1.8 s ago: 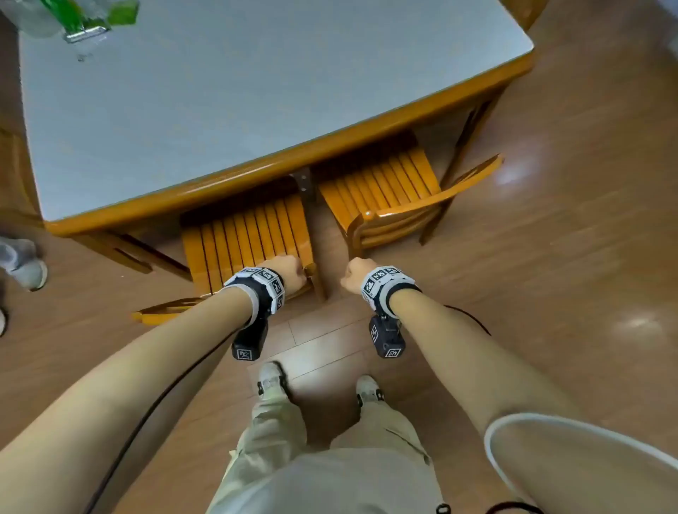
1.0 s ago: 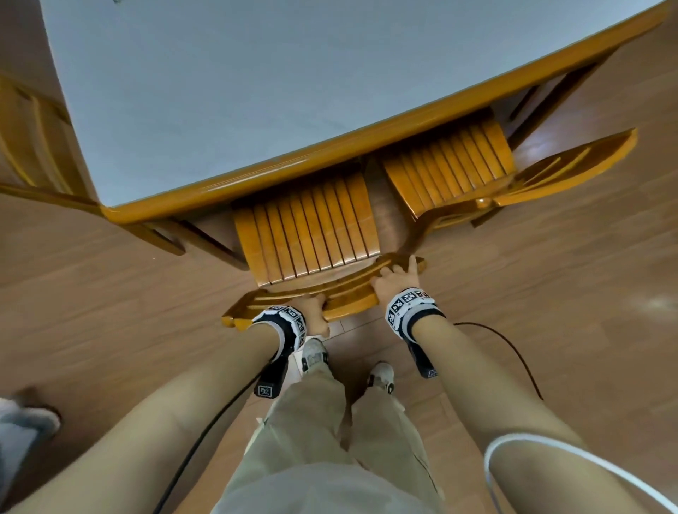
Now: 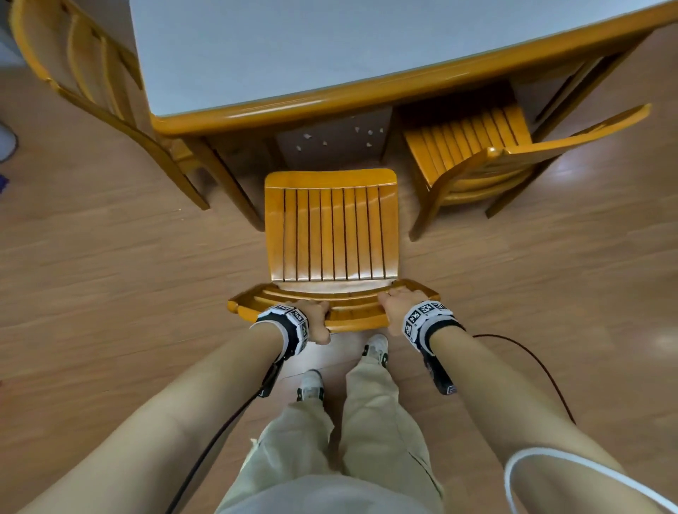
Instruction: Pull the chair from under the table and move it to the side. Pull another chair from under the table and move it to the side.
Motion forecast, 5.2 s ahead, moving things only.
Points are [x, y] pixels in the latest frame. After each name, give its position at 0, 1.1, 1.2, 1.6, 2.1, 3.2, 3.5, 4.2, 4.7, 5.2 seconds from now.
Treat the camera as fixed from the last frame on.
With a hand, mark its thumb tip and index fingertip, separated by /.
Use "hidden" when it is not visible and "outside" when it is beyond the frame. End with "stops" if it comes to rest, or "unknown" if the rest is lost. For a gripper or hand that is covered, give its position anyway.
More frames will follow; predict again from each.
wooden slatted chair: [332, 246] [320, 346] [317, 356] [314, 366] [319, 353] stops
wooden slatted chair: [132, 117] [132, 117] [132, 117] [132, 117] [132, 117] [132, 117] [132, 117] [137, 75] [154, 80] [153, 93]
left hand: [322, 340]/[326, 313] outside/[288, 493] outside/[283, 510] outside outside outside outside outside [39, 28]/[55, 47] [36, 51]/[38, 58]
right hand: [394, 326]/[387, 306] outside/[358, 482] outside/[356, 501] outside outside [63, 250]/[83, 245] outside/[21, 165] outside/[45, 57] [15, 53]/[64, 74] [22, 82]/[54, 90]

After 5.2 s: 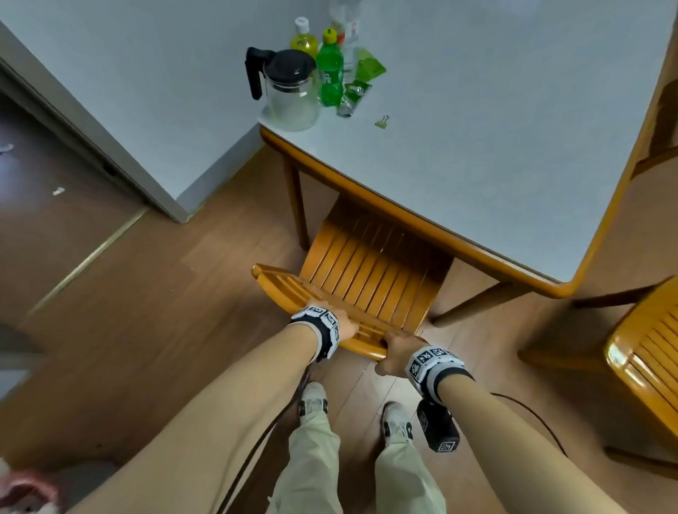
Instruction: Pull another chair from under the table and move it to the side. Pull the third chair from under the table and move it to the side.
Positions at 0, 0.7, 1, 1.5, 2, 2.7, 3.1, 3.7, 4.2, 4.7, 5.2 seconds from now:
wooden slatted chair: [366, 278] [386, 352] [400, 384] [448, 439] [529, 488] [547, 511] [546, 499] stops
left hand: [354, 323]/[334, 331] [446, 471]/[422, 470] outside outside outside outside outside outside outside outside outside
right hand: [375, 369]/[382, 349] outside/[497, 489] outside outside outside outside outside outside outside outside outside

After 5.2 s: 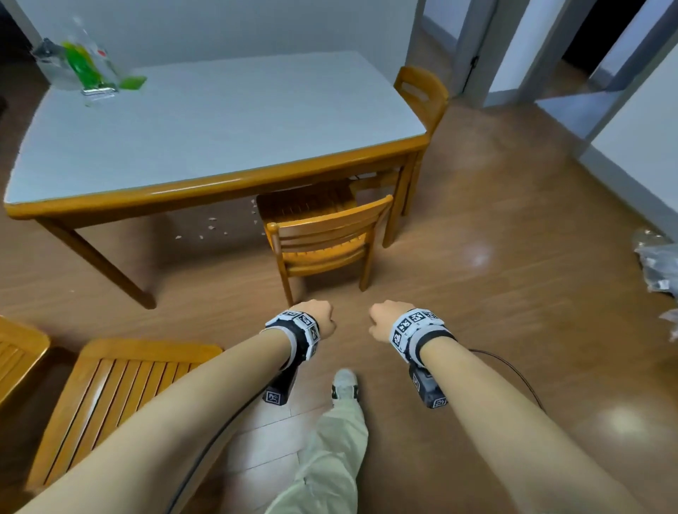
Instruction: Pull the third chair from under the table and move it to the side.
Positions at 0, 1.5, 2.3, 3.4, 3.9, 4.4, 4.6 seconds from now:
wooden slatted chair: [318, 228] [327, 235] [366, 270] [454, 305] [476, 306] [464, 297] [464, 297]
left hand: [333, 322]/[324, 318] [363, 234]/[353, 232] [442, 281]/[421, 274] [616, 308]/[576, 309] [649, 301]/[625, 306] [590, 233]/[583, 241] [570, 198]/[568, 204]
right hand: [373, 326]/[380, 324] [399, 217]/[384, 220] [468, 253]/[446, 256] [603, 268]/[569, 275] [625, 258]/[592, 265] [594, 207]/[584, 210] [580, 174]/[568, 179]

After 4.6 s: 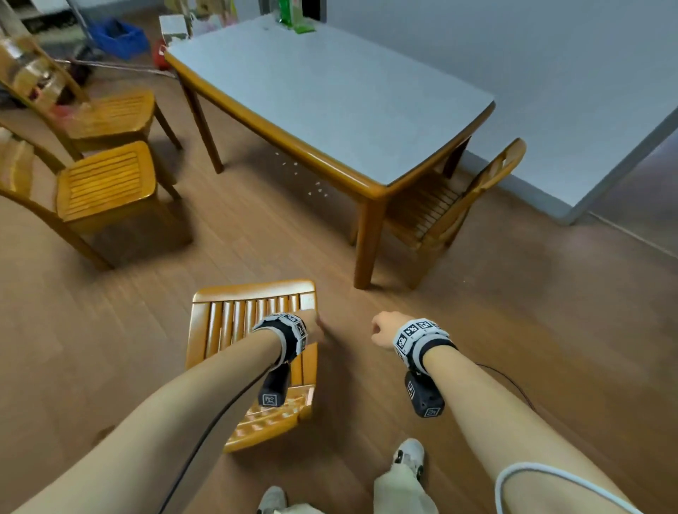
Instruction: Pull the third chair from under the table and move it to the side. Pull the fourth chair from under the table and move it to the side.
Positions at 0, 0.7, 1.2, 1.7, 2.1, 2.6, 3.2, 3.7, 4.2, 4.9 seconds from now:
wooden slatted chair: [429, 210] [429, 210] [444, 194] [430, 212] [428, 218] [434, 237] [449, 282] [436, 317] [406, 350] [404, 374]
left hand: [319, 333]/[316, 338] [463, 223]/[456, 225] [478, 171]/[471, 178] [495, 176]/[486, 188] [488, 185]/[484, 200] [494, 212]/[482, 225] [488, 271]/[472, 283] [464, 326]/[446, 336] [419, 401]/[401, 413] [412, 459]/[400, 463]
right hand: [374, 337]/[375, 334] [498, 233]/[494, 238] [495, 168]/[495, 170] [492, 174]/[495, 181] [489, 185]/[494, 193] [503, 211]/[512, 218] [502, 272]/[506, 282] [479, 328]/[484, 334] [439, 402]/[446, 411] [444, 454]/[452, 451]

